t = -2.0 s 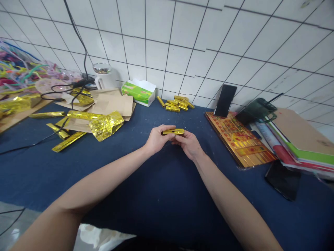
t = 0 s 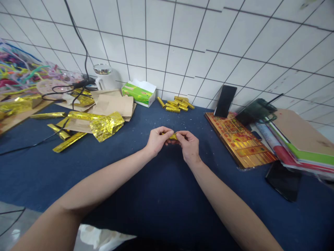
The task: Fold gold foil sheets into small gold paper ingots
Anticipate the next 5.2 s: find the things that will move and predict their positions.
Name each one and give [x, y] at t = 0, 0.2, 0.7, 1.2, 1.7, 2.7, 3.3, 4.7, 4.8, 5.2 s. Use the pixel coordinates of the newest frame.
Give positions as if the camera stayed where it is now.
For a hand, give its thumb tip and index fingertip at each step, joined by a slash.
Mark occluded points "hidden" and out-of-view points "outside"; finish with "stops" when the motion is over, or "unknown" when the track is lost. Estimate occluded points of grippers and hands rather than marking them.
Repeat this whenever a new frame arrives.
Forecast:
left hand: [174, 133]/[173, 134] [175, 134]/[174, 133] [174, 133]/[173, 130] [172, 130]/[172, 126] [175, 134]/[176, 131] [171, 136]/[174, 135] [176, 137]/[176, 136] [170, 135]/[173, 131] [170, 136]/[173, 131] [171, 138]/[175, 135]

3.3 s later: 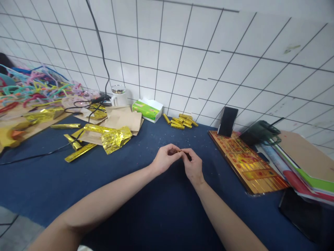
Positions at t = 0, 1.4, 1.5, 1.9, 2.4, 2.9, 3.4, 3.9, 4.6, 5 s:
left hand: [181, 154]/[181, 153] [175, 152]/[177, 147] [175, 153]/[178, 148] [175, 155]/[179, 152] [177, 150]/[177, 148] [178, 148]/[175, 151] [179, 153]/[177, 154] [178, 151]/[176, 152] [176, 146]/[174, 148] [177, 148]/[175, 145]
right hand: [182, 153]/[179, 153] [179, 154]/[183, 147] [180, 154]/[182, 149] [181, 153]/[183, 150] [184, 150]/[185, 147] [182, 150]/[181, 151] [180, 152]/[179, 152] [180, 151]/[179, 151] [184, 149]/[182, 150] [181, 152]/[182, 147]

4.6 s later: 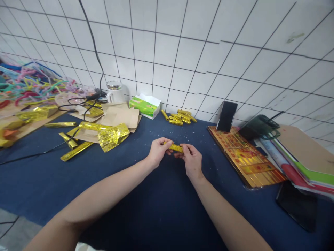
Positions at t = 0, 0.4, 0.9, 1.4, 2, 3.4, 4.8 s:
left hand: [174, 143]/[173, 144] [175, 144]/[174, 141] [176, 146]/[174, 145] [177, 150]/[179, 144] [176, 151]/[181, 148] [177, 150]/[181, 148] [178, 149]/[177, 146]
right hand: [183, 145]/[180, 146] [179, 148]/[180, 144] [180, 148]/[179, 145] [182, 147]/[180, 148] [178, 150]/[176, 151] [182, 147]/[180, 146] [182, 148]/[181, 146]

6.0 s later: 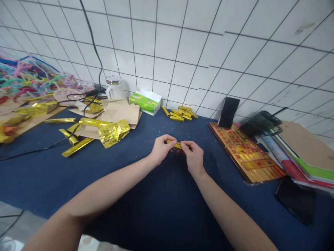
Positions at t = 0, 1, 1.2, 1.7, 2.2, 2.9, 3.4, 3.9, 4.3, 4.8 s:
folded gold foil ingot: [176, 144] [176, 141] [176, 141] [178, 145] [176, 142] [177, 140] [177, 142] [178, 139] [189, 129] [181, 108]
left hand: [178, 143]/[176, 143] [178, 144]/[178, 138] [178, 143]/[177, 140] [180, 144]/[180, 143] [174, 136]/[174, 140] [173, 135]/[172, 137] [174, 138]/[172, 137] [170, 134]/[170, 137] [174, 140]/[174, 144] [174, 140]/[175, 144]
right hand: [181, 144]/[181, 143] [185, 141]/[185, 139] [180, 145]/[183, 137] [181, 143]/[182, 143] [182, 143]/[182, 140] [185, 141]/[185, 137] [181, 142]/[182, 139] [187, 140]/[186, 139] [195, 130]/[197, 129] [187, 129]/[186, 127]

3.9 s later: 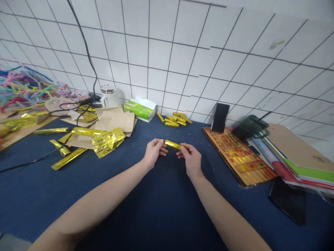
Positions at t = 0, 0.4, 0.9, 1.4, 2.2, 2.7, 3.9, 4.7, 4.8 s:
folded gold foil ingot: [173, 145] [184, 134] [175, 114] stops
square brown paper sheet: [116, 121] [116, 121] [116, 121] [116, 121] [116, 121] [118, 121] [174, 150] [168, 152] [168, 151]
crinkled gold foil sheet with brown backing: [108, 142] [108, 142] [108, 142] [108, 142] [108, 142] [108, 142] [152, 153] [113, 137] [107, 135]
left hand: [165, 140]/[165, 143] [169, 146]/[170, 150] [169, 146]/[170, 150] [168, 150]/[171, 151] [146, 135]/[147, 131] [131, 134]/[131, 132] [180, 182]/[176, 162] [114, 146]/[121, 140] [104, 142]/[112, 135]
right hand: [182, 146]/[181, 144] [189, 135]/[191, 134] [182, 134]/[181, 133] [170, 149]/[170, 142] [169, 149]/[170, 143] [169, 149]/[170, 142] [192, 138]/[183, 137] [184, 140]/[180, 137] [185, 140]/[180, 137]

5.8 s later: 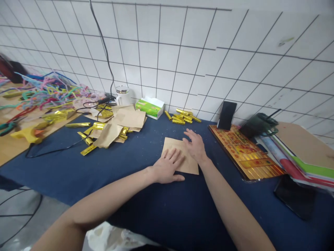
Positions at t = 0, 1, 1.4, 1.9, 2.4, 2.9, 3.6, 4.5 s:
left hand: [184, 179]/[184, 157] [183, 212]/[184, 173] [183, 212]/[184, 173] [186, 201]/[185, 168] [182, 166]/[175, 144] [182, 166]/[175, 145] [179, 164]/[174, 144] [182, 163]/[178, 144]
right hand: [182, 140]/[180, 134] [176, 150]/[176, 139] [168, 168]/[165, 154] [174, 155]/[172, 143] [174, 158]/[175, 142] [196, 169]/[200, 153] [182, 158]/[186, 145] [182, 159]/[185, 145]

